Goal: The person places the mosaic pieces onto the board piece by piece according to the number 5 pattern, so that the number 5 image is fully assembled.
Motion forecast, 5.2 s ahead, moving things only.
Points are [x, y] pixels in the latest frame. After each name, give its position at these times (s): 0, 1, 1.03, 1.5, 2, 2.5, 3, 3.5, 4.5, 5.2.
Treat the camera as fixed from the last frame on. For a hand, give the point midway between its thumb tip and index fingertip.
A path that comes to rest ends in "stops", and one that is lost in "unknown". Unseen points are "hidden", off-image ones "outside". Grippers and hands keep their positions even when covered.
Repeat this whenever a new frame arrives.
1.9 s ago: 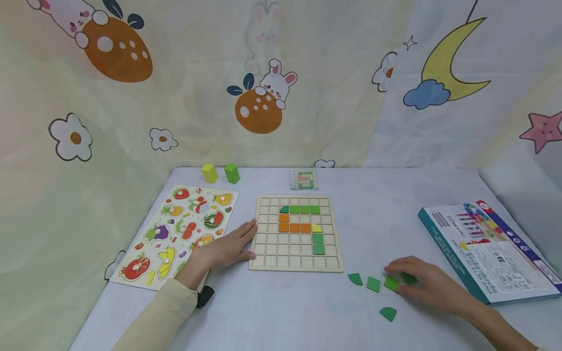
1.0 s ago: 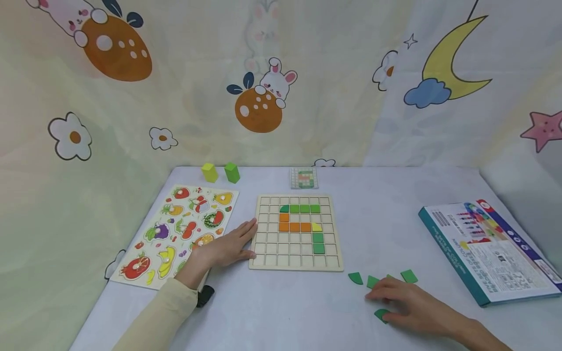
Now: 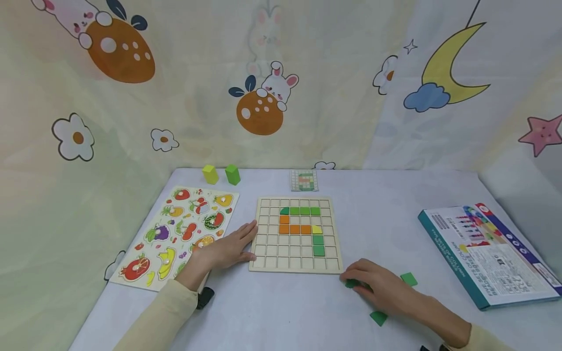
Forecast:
dark green quarter-circle tile: [352, 284] [350, 282] [350, 282] [322, 260] stops
green square tile: [373, 286] [373, 286] [373, 286] [373, 286] [373, 286] [373, 286] [373, 286] [374, 285] [321, 264] [307, 261]
right hand: [349, 288] [347, 283] [346, 282] [321, 263] [318, 265] [328, 257] [379, 273] [378, 295] [320, 268] [308, 265]

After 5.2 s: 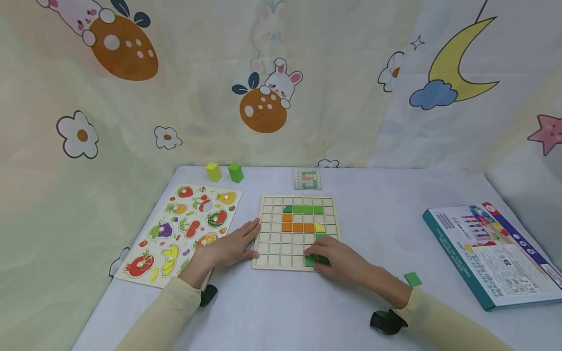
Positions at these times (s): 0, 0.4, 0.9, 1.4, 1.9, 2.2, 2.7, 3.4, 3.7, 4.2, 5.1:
green square tile: [413, 279] [413, 279] [413, 279] [411, 276] [350, 257] [312, 256] [297, 259] stops
lime green square tile: [393, 284] [393, 284] [393, 284] [393, 284] [393, 284] [393, 284] [393, 284] [393, 284] [393, 284] [392, 280] [348, 255]
right hand: [312, 264] [339, 261] [403, 273] [408, 277] [350, 259] [311, 259] [294, 263] [304, 261] [338, 257] [385, 285] [347, 255]

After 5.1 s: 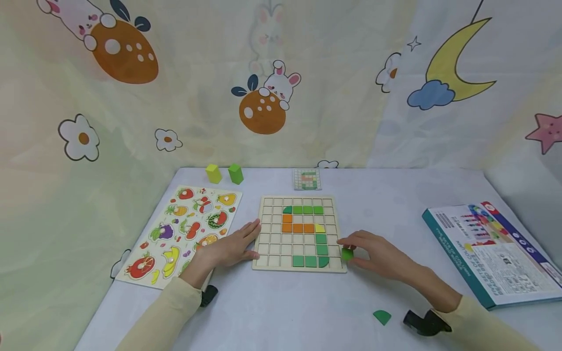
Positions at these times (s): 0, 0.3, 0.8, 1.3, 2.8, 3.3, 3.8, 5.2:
lime green square tile: [347, 254] [317, 248] [287, 246] stops
dark green quarter-circle tile: [382, 317] [382, 317] [382, 317] [382, 317] [370, 320] [353, 287] [377, 243] [360, 237]
right hand: [347, 255] [314, 250] [282, 250] [284, 252] [365, 323] [351, 290] [372, 245] [358, 238]

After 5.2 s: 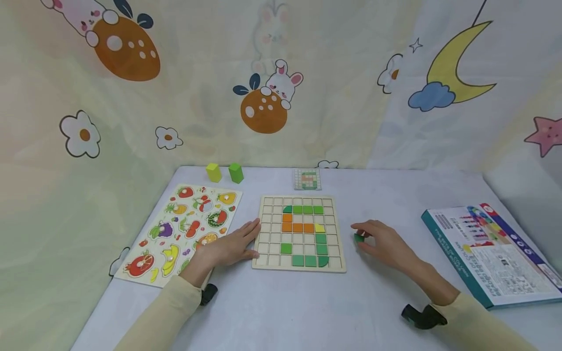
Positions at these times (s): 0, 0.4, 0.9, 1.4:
dark green quarter-circle tile: [360, 237] [300, 248] [287, 258] [286, 257]
right hand: [358, 238] [298, 251] [281, 262] [280, 260]

